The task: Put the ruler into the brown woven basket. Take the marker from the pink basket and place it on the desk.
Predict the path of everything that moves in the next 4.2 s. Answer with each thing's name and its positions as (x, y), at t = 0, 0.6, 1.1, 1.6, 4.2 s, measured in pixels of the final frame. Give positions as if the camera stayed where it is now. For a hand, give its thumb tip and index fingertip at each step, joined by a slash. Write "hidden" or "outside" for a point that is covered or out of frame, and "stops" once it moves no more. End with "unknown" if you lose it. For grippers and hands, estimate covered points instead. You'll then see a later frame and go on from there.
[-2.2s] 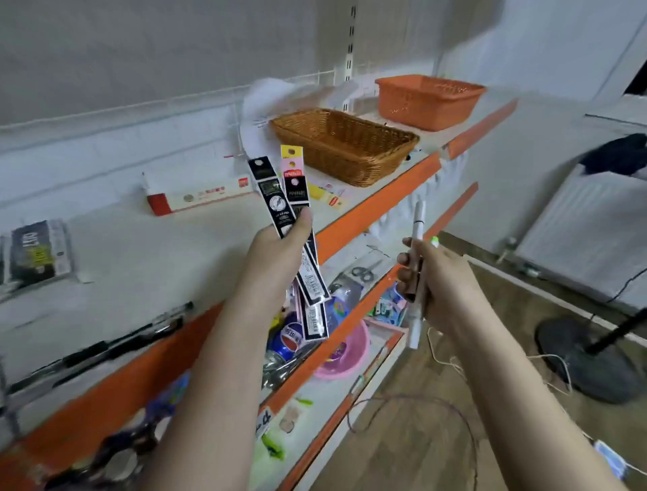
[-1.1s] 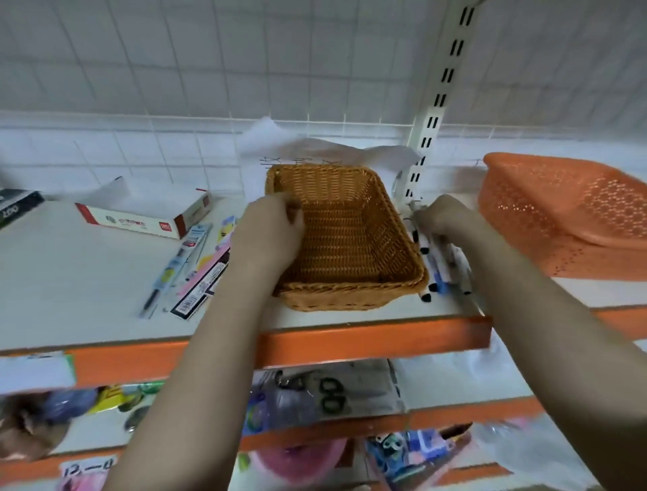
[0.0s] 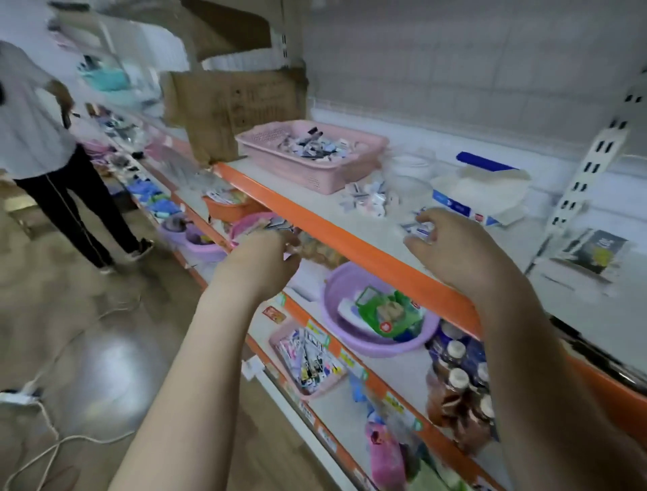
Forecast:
black refill packet with round label: hidden hidden (331, 173) (331, 173) (315, 106)
left hand: (296, 249)/(299, 236) (262, 132)/(268, 134) (302, 147)/(310, 134) (306, 152)/(306, 145) (303, 131)/(307, 126)
right hand: (404, 232)/(412, 211) (300, 129)/(312, 125) (299, 157)/(325, 147) (319, 147)/(352, 148) (327, 44)/(329, 43)

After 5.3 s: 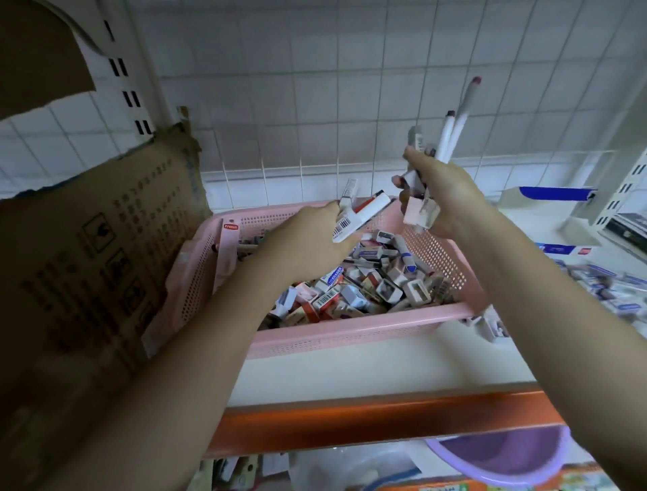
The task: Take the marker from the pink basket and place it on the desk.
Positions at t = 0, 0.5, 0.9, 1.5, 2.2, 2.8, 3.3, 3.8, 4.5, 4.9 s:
black refill packet with round label: hidden hidden (577, 260) (593, 302) (591, 310) (580, 346) hidden hidden (518, 305) (528, 280)
long yellow cartoon packet: hidden hidden (545, 260) (581, 324) (587, 370) (587, 384) (538, 387) (544, 412) (558, 417) (562, 390)
pair of white markers with pink ends: (452, 137) (548, 133) outside (646, 224) outside (581, 211) (523, 241) (466, 234) (494, 259) (534, 222)
pair of white markers with red caps: (361, 216) (448, 195) outside (613, 250) (582, 275) (559, 261) (500, 266) (498, 271) (495, 277) (510, 277)
handful of blue-and-white erasers: (416, 162) (498, 147) outside (616, 273) (597, 285) stops
pale pink pencil sharpener: (421, 212) (522, 225) outside outside outside (619, 278) (580, 330) stops
left hand: (364, 229)/(344, 225) (448, 213)/(429, 213) outside/(643, 247) (617, 273)/(615, 284) (604, 271)/(609, 290) (588, 268)/(578, 281) (505, 289)/(527, 296) (518, 286)/(502, 275) (510, 278)/(533, 302) (533, 257)/(529, 264)
right hand: (401, 150)/(402, 161) (482, 149)/(465, 154) outside (634, 268)/(627, 263) outside (543, 246)/(543, 239) (503, 252)/(501, 258) (471, 261)/(475, 263) (512, 283)/(508, 280) (531, 261)/(527, 260)

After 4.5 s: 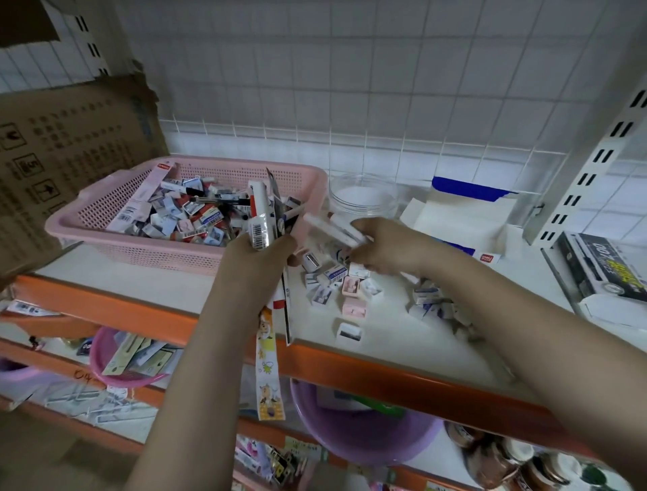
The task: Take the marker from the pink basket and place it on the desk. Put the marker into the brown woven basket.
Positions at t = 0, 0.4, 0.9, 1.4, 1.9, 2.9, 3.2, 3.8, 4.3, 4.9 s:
black refill packet with round label: (280, 258) (306, 241) (377, 212) (388, 208) (569, 275) outside outside outside outside outside
long yellow cartoon packet: (268, 354) (300, 342) (408, 262) (514, 227) (622, 295) hidden outside outside outside outside
pair of white markers with pink ends: (337, 231) (387, 203) (443, 264) (556, 256) (641, 284) hidden outside outside outside outside
pair of white markers with red caps: (262, 228) (292, 236) (377, 223) (375, 211) (534, 255) outside outside outside outside outside
left hand: (292, 236)/(296, 259) (321, 223)/(325, 231) (390, 214)/(391, 220) (393, 192)/(394, 198) (616, 264)/(602, 269) outside outside outside outside outside
right hand: (350, 258)/(345, 253) (372, 240)/(377, 241) (407, 287)/(409, 285) (519, 265)/(510, 278) (583, 295)/(592, 270) unknown

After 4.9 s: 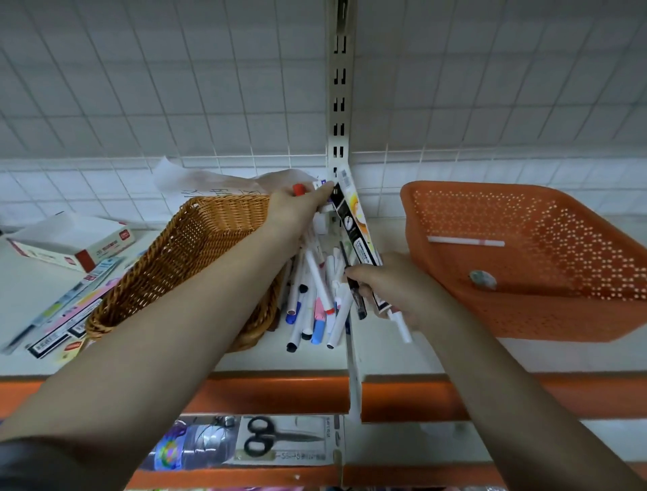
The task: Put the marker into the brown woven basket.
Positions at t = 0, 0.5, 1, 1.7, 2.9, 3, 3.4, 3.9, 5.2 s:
black refill packet with round label: (358, 243) (335, 197) (206, 261) outside (62, 316) (62, 316) (62, 316) (62, 316) hidden
long yellow cartoon packet: (357, 218) (347, 167) (199, 217) outside (87, 301) (87, 301) (87, 301) (87, 301) hidden
pair of white markers with pink ends: (389, 299) (355, 286) (281, 307) (56, 313) (62, 268) (42, 278) (130, 260) (324, 305) hidden
pair of white markers with red caps: (314, 265) (325, 299) (325, 299) (325, 299) (325, 299) (325, 299) hidden hidden hidden
black gel pen: (352, 278) (327, 218) (262, 313) (114, 264) (133, 246) (115, 256) (196, 190) (254, 244) outside
left hand: (335, 186)/(324, 199) (255, 166)/(252, 164) (242, 208)/(238, 229) (12, 217)/outside (91, 256)/(73, 252) (47, 204)/(79, 217) (146, 139)/(150, 169) (211, 195)/(218, 220) outside
right hand: (347, 274)/(353, 284) (318, 219)/(321, 229) (224, 306)/(218, 305) (37, 282)/(24, 287) (51, 247)/(45, 266) (24, 266)/(20, 285) (133, 235)/(125, 231) (289, 232)/(314, 229) outside

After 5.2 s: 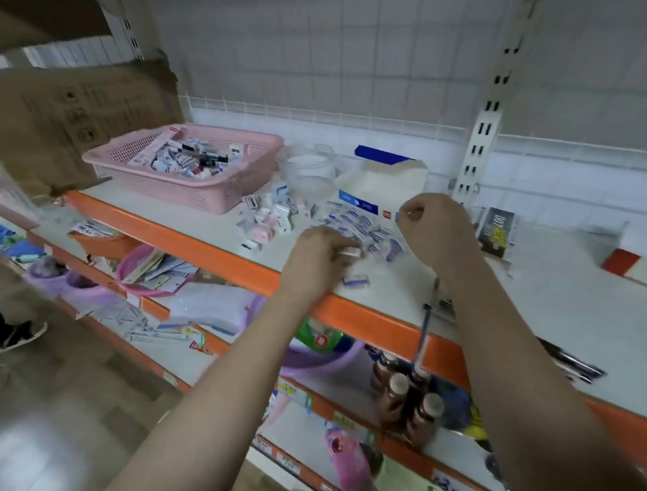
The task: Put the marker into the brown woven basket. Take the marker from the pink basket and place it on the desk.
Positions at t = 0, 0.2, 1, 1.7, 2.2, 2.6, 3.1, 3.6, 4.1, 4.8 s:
bunch of red-tipped white marker and black pens: hidden hidden hidden hidden hidden hidden hidden (216, 192) (215, 143) (206, 138)
handful of red-and-white erasers: hidden hidden hidden hidden hidden hidden hidden hidden (178, 171) (196, 179)
left hand: (352, 257)/(359, 243) (318, 214)/(320, 212) (166, 133)/(175, 133) (172, 142)/(170, 144) (184, 146)/(187, 136) (174, 184)/(204, 159) unknown
right hand: (402, 208)/(399, 209) (352, 166)/(352, 171) (205, 144)/(213, 148) (197, 161)/(221, 157) (191, 190)/(221, 164) (199, 199)/(218, 158) unknown

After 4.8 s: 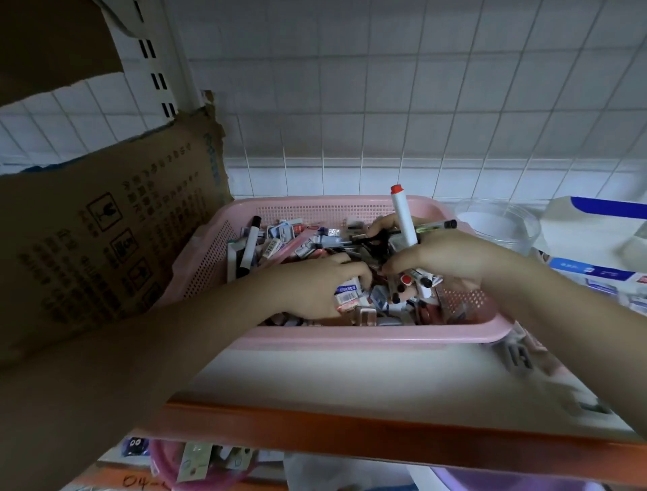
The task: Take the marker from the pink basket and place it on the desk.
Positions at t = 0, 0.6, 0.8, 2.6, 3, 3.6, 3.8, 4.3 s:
bunch of red-tipped white marker and black pens: (409, 235) (430, 238) (417, 225) (416, 253) (420, 255) (425, 258) (413, 271) (403, 221)
handful of red-and-white erasers: (349, 294) (337, 268) (308, 246) hidden hidden (296, 249) (300, 253) (288, 248)
left hand: (346, 315)/(367, 285) (350, 289)/(354, 260) (329, 230)/(328, 235) unknown
right hand: (381, 273)/(364, 241) (395, 263)/(383, 234) (380, 251)/(372, 222) (439, 253)/(402, 240) unknown

